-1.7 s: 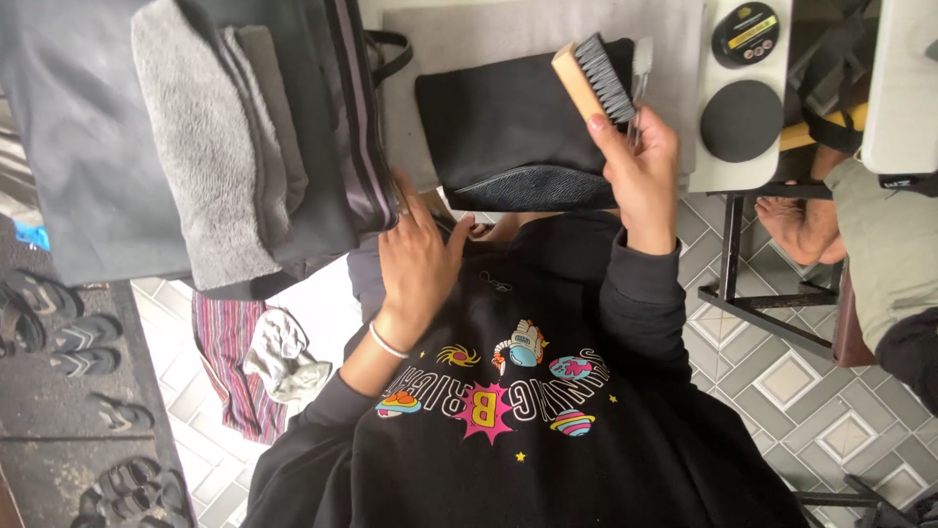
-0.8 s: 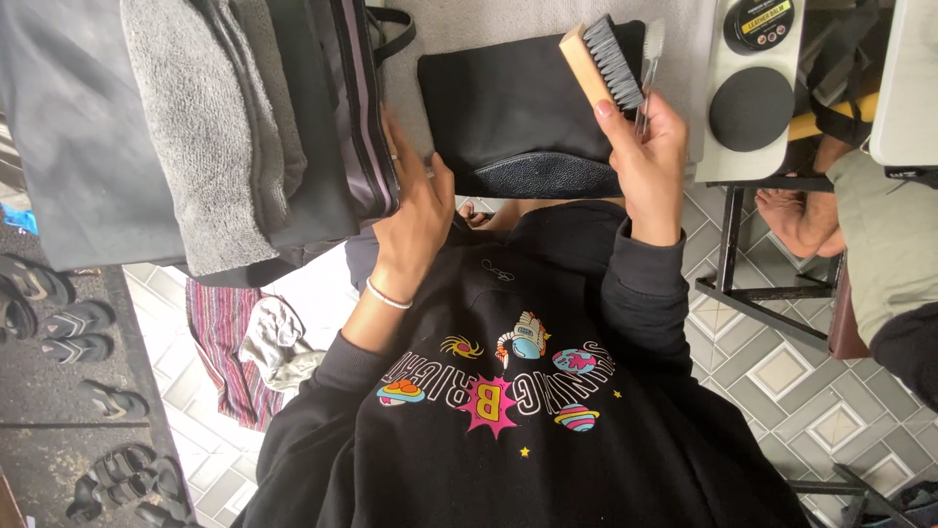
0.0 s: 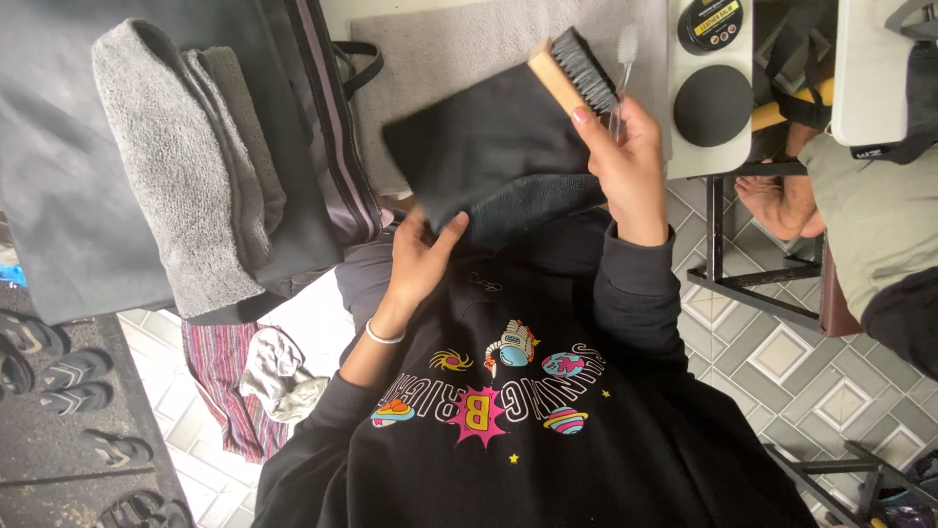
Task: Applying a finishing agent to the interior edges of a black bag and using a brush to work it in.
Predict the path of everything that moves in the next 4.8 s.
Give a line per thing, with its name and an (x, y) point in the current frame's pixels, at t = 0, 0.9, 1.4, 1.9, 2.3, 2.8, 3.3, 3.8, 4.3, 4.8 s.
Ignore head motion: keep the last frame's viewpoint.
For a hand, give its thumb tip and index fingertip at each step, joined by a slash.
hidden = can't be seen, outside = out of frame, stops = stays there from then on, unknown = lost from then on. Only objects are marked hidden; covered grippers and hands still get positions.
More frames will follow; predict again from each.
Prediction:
black zippered pouch with leather flap: (498, 158) (569, 248) (539, 242) (533, 246) (531, 241) (522, 240) (506, 239) (549, 244) (522, 150) (541, 104)
wooden brush with black bristles: (573, 76) (663, 76) (644, 71) stops
clear toothbrush with white bristles: (621, 82) (714, 89) (656, 82) (596, 101) (522, 130) (517, 48) (420, 136) (591, 109) (636, 44) (689, 77)
left hand: (459, 222)/(455, 210) (529, 296)/(516, 307) (502, 270)/(501, 277) (498, 269)/(498, 275) (493, 271)/(510, 263) (494, 270)/(492, 276) (492, 269)/(491, 273) (495, 284)/(502, 279) (401, 187)/(426, 172) (498, 174)/(468, 137)
right hand: (579, 115)/(583, 102) (660, 115)/(690, 87) (664, 119)/(654, 86) (600, 121)/(594, 96) (535, 136)/(513, 133) (524, 57)/(508, 41) (439, 146)/(431, 147) (578, 141)/(572, 135) (603, 79)/(607, 71) (648, 87)/(647, 95)

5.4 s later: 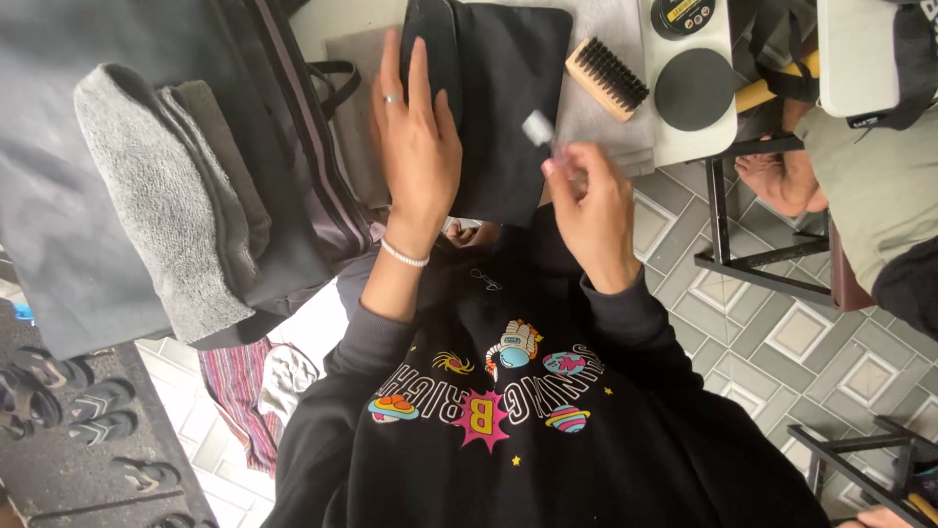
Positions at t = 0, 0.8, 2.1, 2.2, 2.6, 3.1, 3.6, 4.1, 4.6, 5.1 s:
black zippered pouch with leather flap: (488, 106) (491, 107) (494, 125) (494, 121) (487, 124) (499, 120) (499, 125) (507, 110) stops
clear toothbrush with white bristles: (560, 154) (526, 63) (550, 197) (559, 191) (548, 200) (470, 208) (525, 160) (537, 162) (546, 46) (623, 28)
left hand: (440, 99)/(420, 44) (488, 140)/(449, 83) (458, 134)/(448, 91) (448, 130)/(444, 93) (445, 198)/(406, 163) (437, 209)/(417, 198) (441, 208)/(411, 175) (445, 213)/(410, 177) stops
right hand: (549, 168)/(564, 155) (540, 84)/(526, 60) (559, 216)/(549, 195) (565, 213)/(559, 195) (557, 219)/(549, 206) (483, 210)/(466, 204) (541, 172)/(526, 155) (552, 170)/(538, 159) (557, 66)/(551, 59) (640, 36)/(629, 33)

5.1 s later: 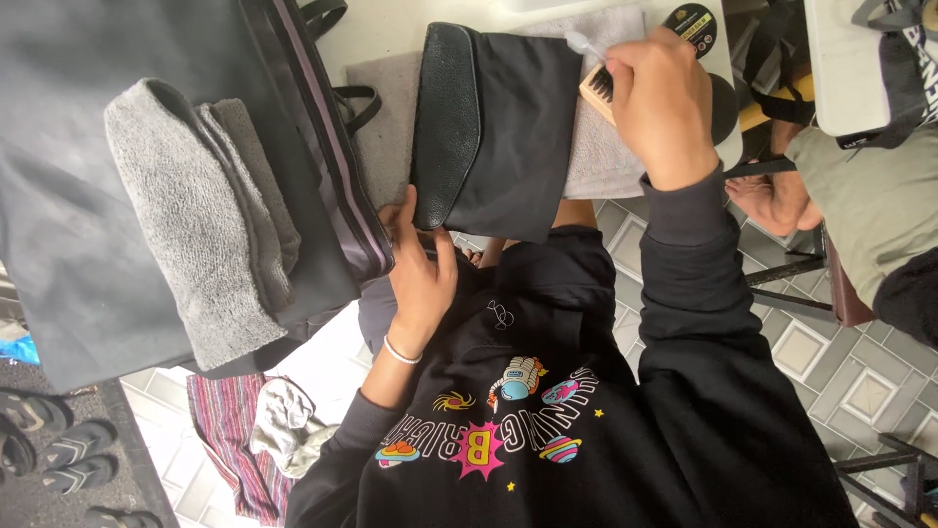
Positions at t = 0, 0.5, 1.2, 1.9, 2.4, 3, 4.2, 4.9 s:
black zippered pouch with leather flap: (495, 132) (495, 131) (495, 134) (524, 138) (549, 195) (522, 157) (482, 173) (495, 154)
clear toothbrush with white bristles: (604, 57) (618, 50) (509, 68) (568, 89) (592, 162) (477, 203) (475, 232) (522, 182)
left hand: (440, 235)/(407, 193) (440, 234)/(407, 192) (466, 215)/(426, 183) (544, 250)/(501, 192) (524, 229)/(448, 137) (473, 205)/(427, 145) (443, 232)/(415, 193) (453, 210)/(422, 164)
right hand: (620, 64)/(610, 62) (637, 58)/(623, 41) (496, 92)/(492, 95) (531, 145)/(537, 124) (610, 181)/(586, 159) (500, 216)/(487, 187) (489, 241)/(474, 219) (538, 196)/(524, 171)

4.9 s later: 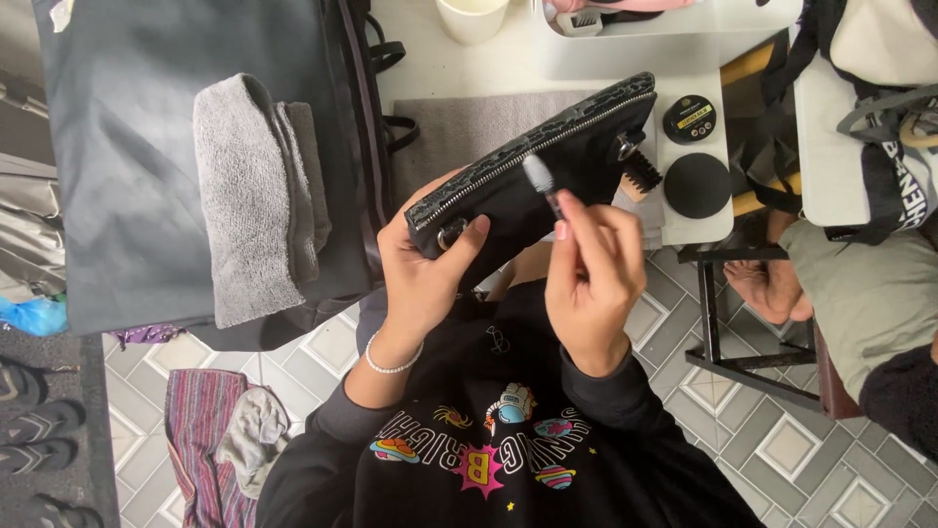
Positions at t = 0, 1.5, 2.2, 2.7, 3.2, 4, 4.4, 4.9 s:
black zippered pouch with leather flap: (535, 179) (526, 180) (520, 152) (512, 161) (510, 150) (507, 140) (504, 143) (495, 154)
clear toothbrush with white bristles: (555, 205) (672, 168) (589, 222) (546, 238) (712, 181) (657, 200) (623, 226) (611, 171)
left hand: (490, 221)/(472, 177) (463, 211)/(452, 205) (442, 195)/(428, 163) (430, 184)/(411, 194) (433, 190)/(426, 151) (422, 176)/(426, 139) (423, 174)/(425, 136) (432, 179)/(430, 143)
right hand: (567, 220)/(559, 195) (667, 191)/(675, 157) (586, 224)/(584, 213) (555, 237)/(551, 233) (702, 201)/(703, 181) (654, 216)/(651, 196) (621, 232)/(619, 218) (610, 192)/(601, 179)

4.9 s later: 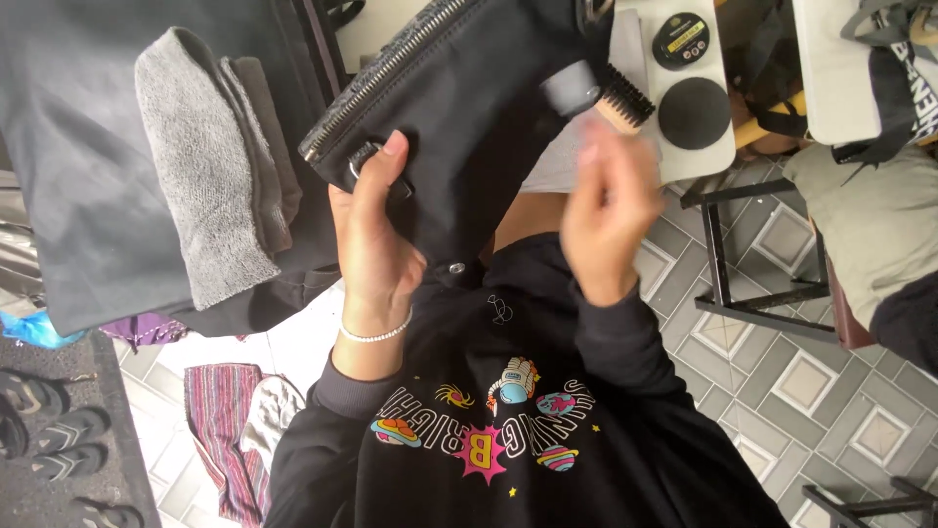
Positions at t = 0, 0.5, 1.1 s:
clear toothbrush with white bristles: (595, 120) (596, 102) (512, 205)
left hand: (393, 151)/(387, 110) (401, 151)/(401, 88) (381, 131)/(391, 115)
right hand: (596, 145)/(585, 131) (600, 130)/(599, 95) (520, 204)/(511, 199)

